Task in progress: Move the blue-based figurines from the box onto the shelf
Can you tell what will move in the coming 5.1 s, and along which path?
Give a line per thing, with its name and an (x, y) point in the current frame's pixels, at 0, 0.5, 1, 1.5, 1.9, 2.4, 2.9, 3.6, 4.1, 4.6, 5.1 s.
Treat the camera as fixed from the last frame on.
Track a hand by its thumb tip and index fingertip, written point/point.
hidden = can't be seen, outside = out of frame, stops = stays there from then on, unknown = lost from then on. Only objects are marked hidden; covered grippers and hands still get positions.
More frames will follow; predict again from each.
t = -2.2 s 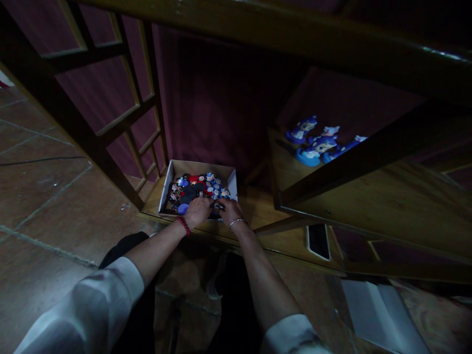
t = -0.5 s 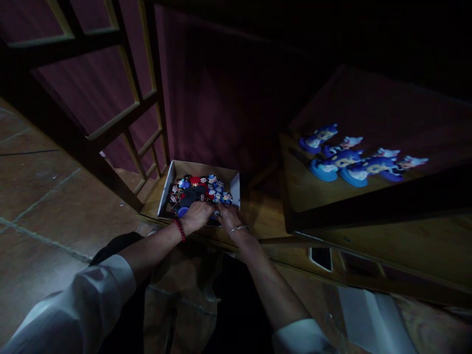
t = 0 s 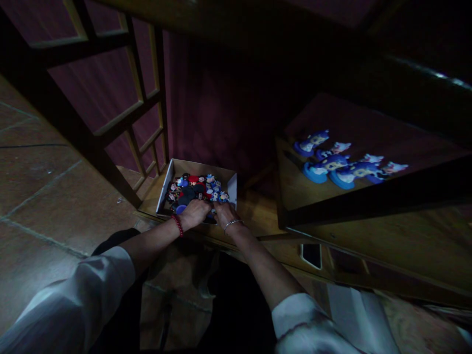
white and peach figurine on a light blue base: hidden hidden hidden (217, 211) (217, 206) (216, 206) (215, 208) (211, 214) (217, 239) (275, 303) outside
right hand: (217, 213)/(212, 209) (216, 212)/(213, 208) (214, 212)/(212, 207) (217, 214)/(217, 211) (216, 209)/(218, 205) (214, 210)/(214, 205) (214, 212)/(212, 205) (211, 222)/(210, 212) (208, 254)/(211, 236) (266, 336)/(266, 293) outside

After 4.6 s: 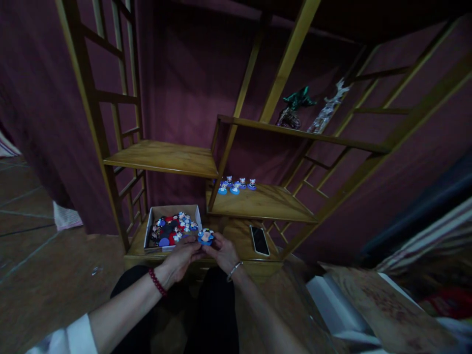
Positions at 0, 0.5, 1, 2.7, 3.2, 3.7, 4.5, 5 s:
white and peach figurine on a light blue base: (206, 237) (246, 225) (271, 210) (275, 185) (272, 184) stops
left hand: (203, 244)/(203, 241) (243, 238)/(247, 233) (267, 223)/(273, 219) (278, 197)/(280, 194) (276, 198)/(276, 195) (276, 198)/(275, 195) (276, 199)/(277, 197) (273, 199)/(273, 195)
right hand: (203, 247)/(204, 237) (244, 235)/(243, 224) (267, 220)/(268, 210) (272, 190)/(275, 185) (270, 190)/(273, 184) stops

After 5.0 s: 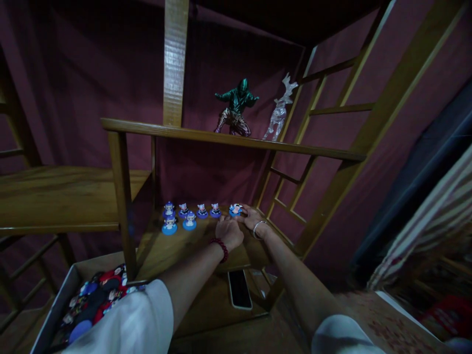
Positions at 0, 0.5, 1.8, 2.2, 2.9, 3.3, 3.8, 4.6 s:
left hand: (237, 230)/(238, 223) (234, 234)/(235, 229) (218, 235)/(217, 221) (219, 230)/(219, 219) (218, 225)/(221, 218) (220, 223)/(222, 216) (219, 223)/(223, 217) (216, 236)/(219, 230)

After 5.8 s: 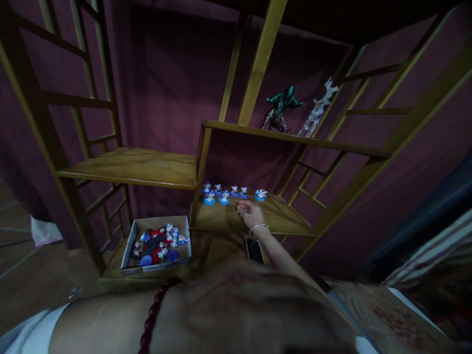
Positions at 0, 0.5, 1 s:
right hand: (238, 207)/(237, 204) (225, 214)/(223, 210) (175, 253)/(170, 257)

